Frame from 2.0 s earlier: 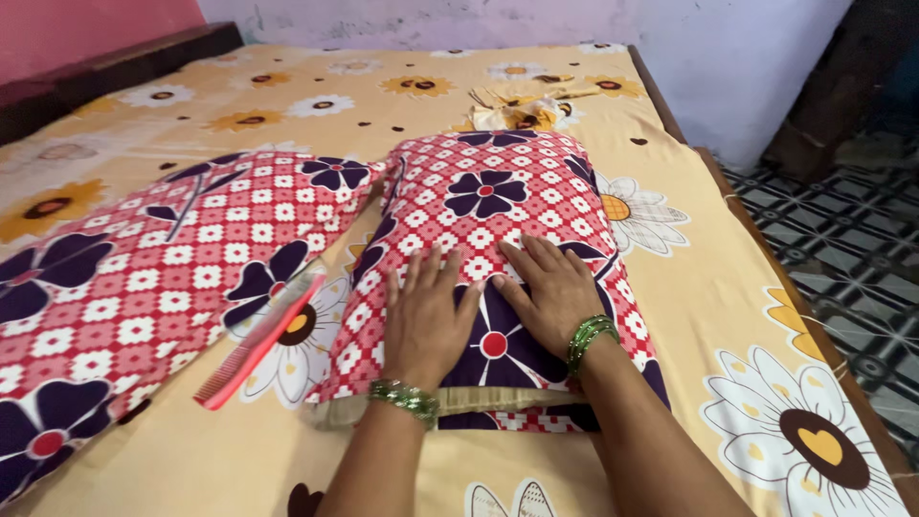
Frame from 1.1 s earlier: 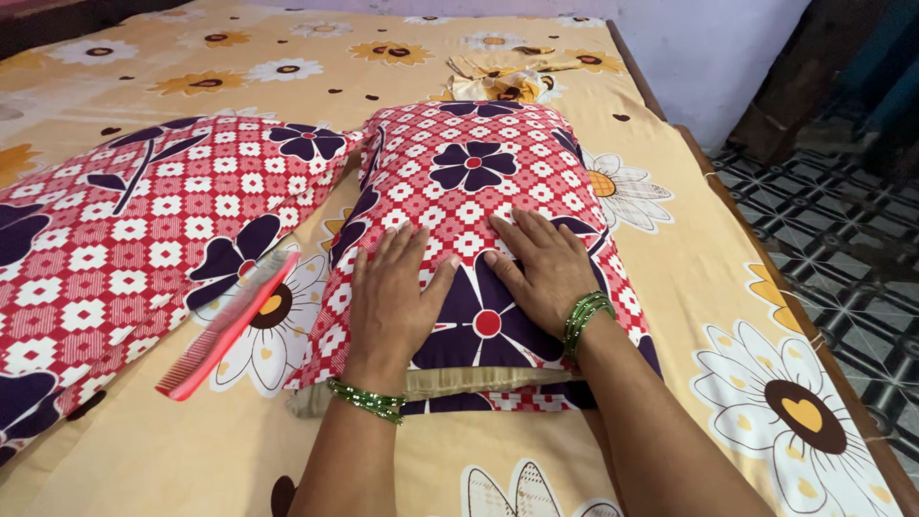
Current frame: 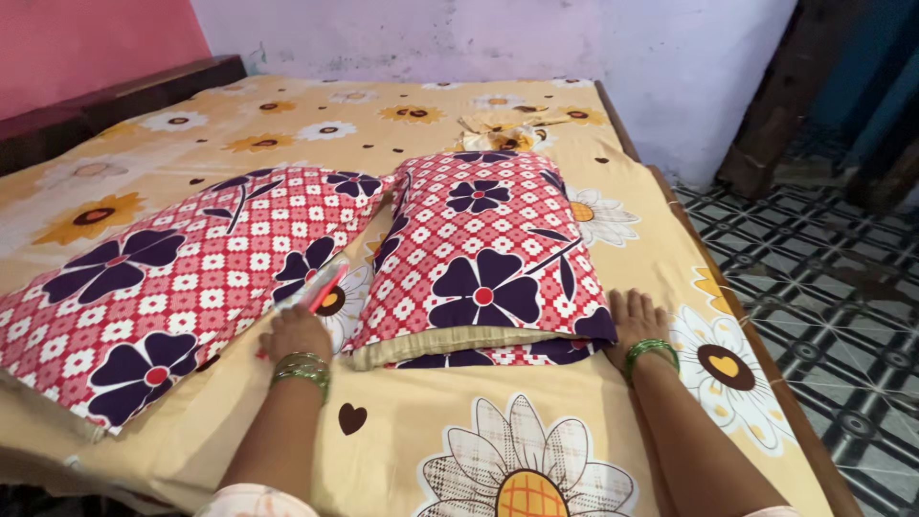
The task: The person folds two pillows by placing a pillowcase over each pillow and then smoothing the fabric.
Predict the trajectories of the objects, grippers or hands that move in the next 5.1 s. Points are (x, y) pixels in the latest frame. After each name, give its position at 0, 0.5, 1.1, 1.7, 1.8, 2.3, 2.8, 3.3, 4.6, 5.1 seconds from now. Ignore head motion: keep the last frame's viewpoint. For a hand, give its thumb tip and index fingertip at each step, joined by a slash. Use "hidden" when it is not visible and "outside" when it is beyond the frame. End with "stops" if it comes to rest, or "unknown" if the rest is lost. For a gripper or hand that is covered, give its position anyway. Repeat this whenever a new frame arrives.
pink comb: (312, 300) (442, 185) (631, 251) (707, 298) (731, 303) (859, 310) outside hidden hidden hidden
left hand: (313, 322)/(299, 312) (427, 232)/(429, 235) (559, 283)/(537, 244) (559, 338)/(519, 254) (558, 343)/(520, 253) (557, 342)/(521, 254) (755, 349)/(729, 268) unknown
right hand: (600, 325)/(617, 288) (628, 301)/(623, 300) (625, 301)/(612, 312) (707, 335)/(723, 341) (723, 340)/(737, 345) (828, 354)/(832, 350) outside unknown

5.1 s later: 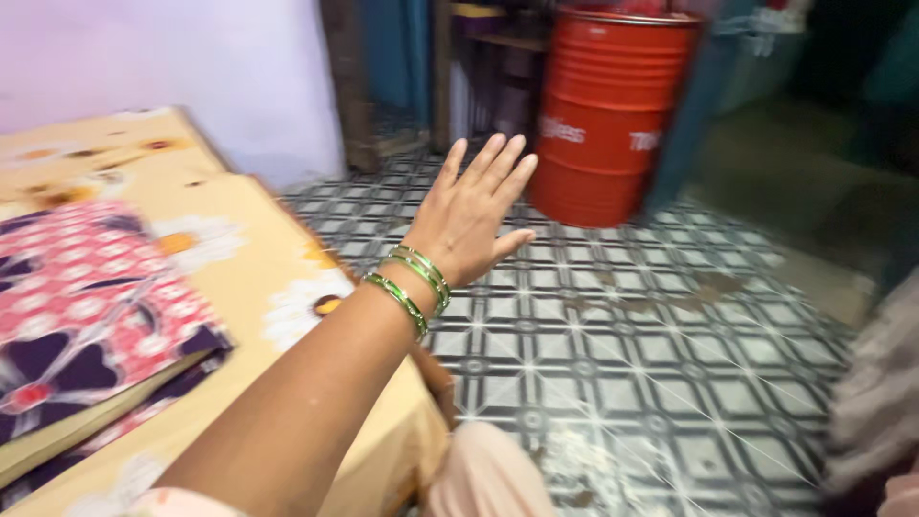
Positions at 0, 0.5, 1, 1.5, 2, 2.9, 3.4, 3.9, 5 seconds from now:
pillow in red floral pillowcase: (79, 323) (79, 323) (79, 323) (79, 323) (79, 323) (50, 354) (61, 354) (64, 351) (99, 334)
left hand: (529, 239)/(525, 157) (134, 394)/(74, 351) (86, 378)/(67, 369) (55, 378)/(39, 364) (48, 378)/(37, 364) (12, 404)/(5, 392) outside outside outside
right hand: outside/(918, 136) (356, 273)/(348, 263) (103, 361)/(92, 341) (91, 383)/(80, 339) (100, 438)/(71, 348) (111, 377)/(77, 358) (166, 317)/(168, 311) (219, 333)/(217, 316) (283, 307)/(276, 305)

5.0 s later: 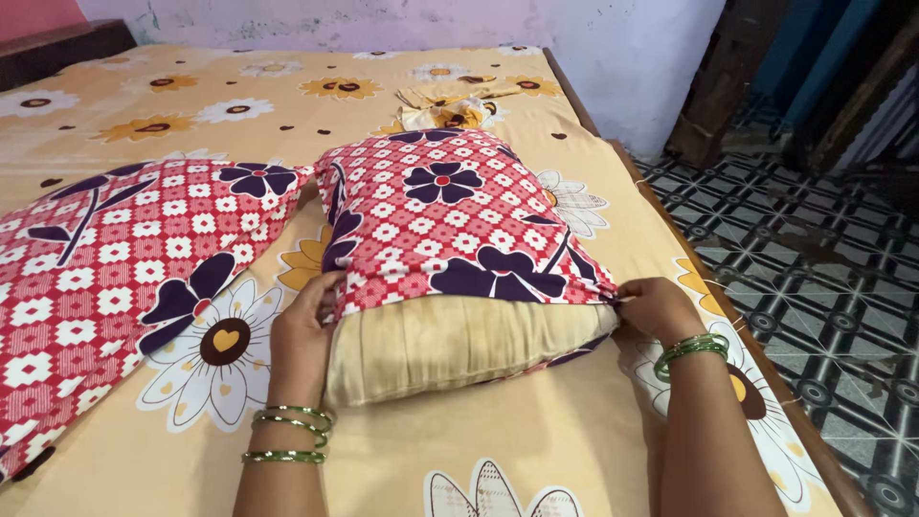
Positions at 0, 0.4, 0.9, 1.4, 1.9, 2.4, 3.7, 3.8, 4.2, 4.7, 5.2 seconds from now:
pillow in red floral pillowcase: (454, 247) (455, 242) (455, 248) (451, 251) (450, 253) (449, 258) (460, 247) (489, 244) (573, 211) (584, 220) (503, 166)
left hand: (355, 310)/(344, 272) (332, 316)/(332, 303) (351, 303)/(342, 280) (420, 290)/(416, 279) (539, 316)/(524, 295) (565, 350)/(547, 270) (387, 270)/(340, 250) (395, 270)/(341, 244) (428, 285)/(378, 248) (612, 307)/(638, 173) (585, 372)/(536, 275)
right hand: (625, 309)/(615, 300) (615, 270)/(604, 264) (622, 280)/(613, 256) (579, 270)/(580, 247) (583, 264)/(592, 264) (575, 270)/(576, 262) (581, 266)/(585, 225) (613, 257)/(623, 200) (684, 302)/(709, 218) (614, 335)/(596, 252) (631, 369)/(584, 300)

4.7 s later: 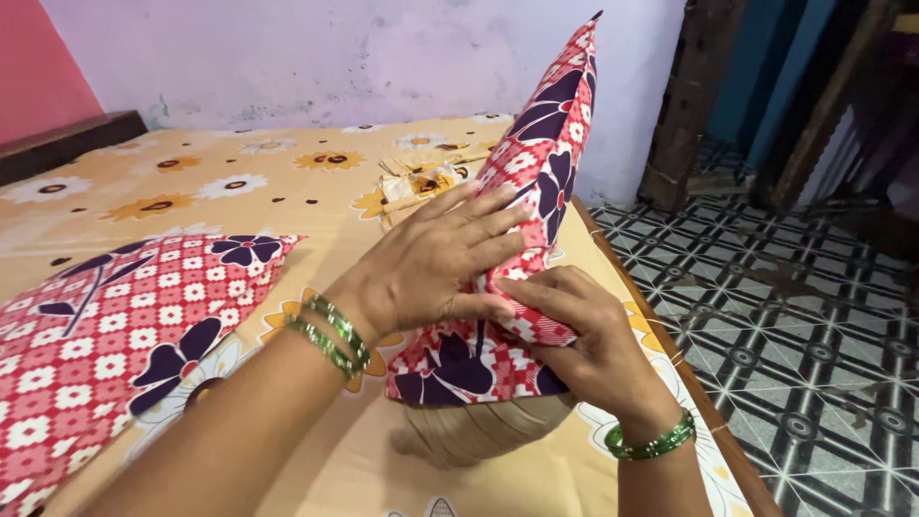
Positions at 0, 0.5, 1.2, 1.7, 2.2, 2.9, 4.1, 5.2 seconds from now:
pillow in red floral pillowcase: (505, 266) (431, 234) (265, 394) (281, 378) (253, 382) (273, 369) (255, 349) (312, 369)
left hand: (517, 329)/(527, 231) (492, 376)/(450, 306) (451, 280)/(379, 240) (457, 276)/(395, 241) (439, 217)/(417, 222) (378, 231)/(344, 234) (270, 220)/(239, 235) (338, 197)/(320, 196)
right hand: (529, 352)/(505, 289) (527, 373)/(479, 322) (618, 209)/(621, 172) (550, 241)/(547, 206) (547, 220)/(545, 193) (548, 216)/(549, 201) (616, 152)/(613, 133) (651, 202)/(638, 192)

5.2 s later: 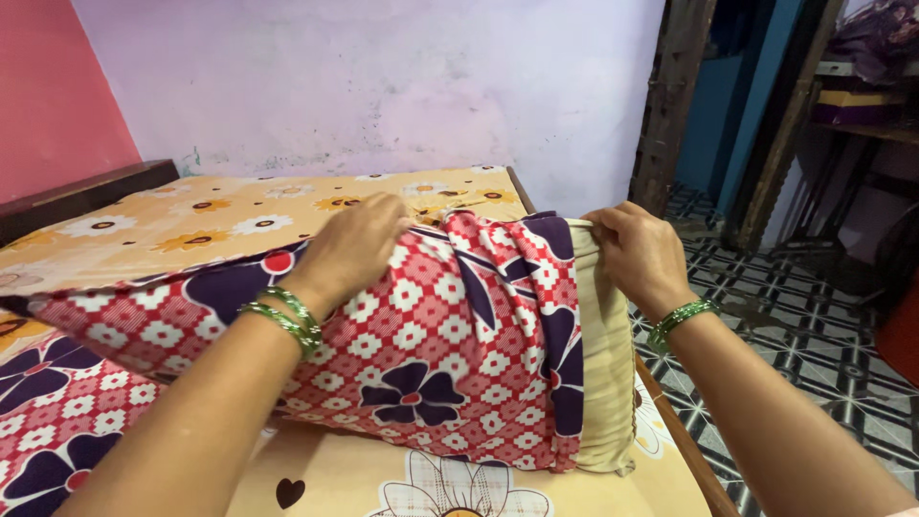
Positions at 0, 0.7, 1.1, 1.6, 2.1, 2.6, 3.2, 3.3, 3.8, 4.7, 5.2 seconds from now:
pillow in red floral pillowcase: (376, 337) (379, 342) (382, 343) (379, 341) (372, 342) (372, 342) (380, 333) (382, 334) (404, 316) (395, 327) (389, 332)
left hand: (399, 224)/(385, 224) (460, 232)/(454, 231) (416, 240)/(418, 239) (394, 239)/(391, 239) (354, 254)/(350, 248) (311, 252)/(308, 251) (309, 248)/(301, 237) (310, 243)/(300, 234) (288, 209)/(276, 204) (343, 230)/(340, 231) (464, 219)/(460, 220)
right hand: (598, 228)/(591, 223) (586, 235)/(578, 216) (587, 235)/(584, 230) (580, 232)/(561, 215) (561, 225)/(552, 212) (565, 229)/(565, 226) (565, 233)/(559, 219) (567, 234)/(562, 225) (611, 208)/(607, 203) (583, 228)/(579, 222) (577, 231)/(573, 222)

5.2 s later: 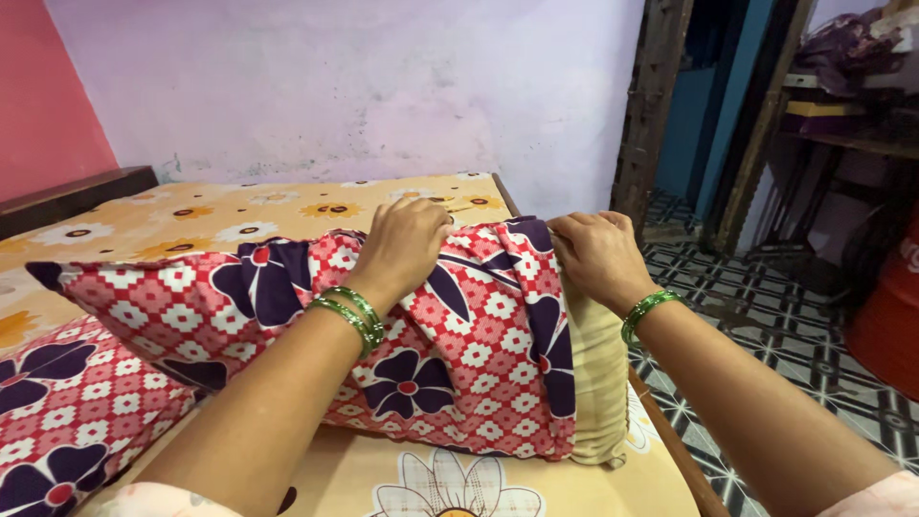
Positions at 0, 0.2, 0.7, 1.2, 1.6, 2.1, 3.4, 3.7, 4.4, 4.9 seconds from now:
pillow in red floral pillowcase: (373, 337) (373, 336) (376, 338) (392, 329) (423, 333) (430, 325) (411, 321) stops
left hand: (446, 226)/(442, 228) (430, 229)/(424, 229) (386, 252)/(377, 250) (367, 311)/(353, 256) (425, 407)/(410, 346) (398, 368)/(413, 318) (456, 221)/(458, 212) (464, 227)/(459, 221) (373, 221)/(377, 224) (374, 238)/(377, 209)
right hand: (554, 237)/(550, 228) (554, 238)/(550, 233) (552, 245)/(549, 234) (572, 310)/(591, 270) (561, 363)/(569, 332) (559, 366)/(547, 345) (613, 237)/(610, 214) (603, 237)/(605, 218) (607, 238)/(614, 236) (566, 235)/(563, 215)

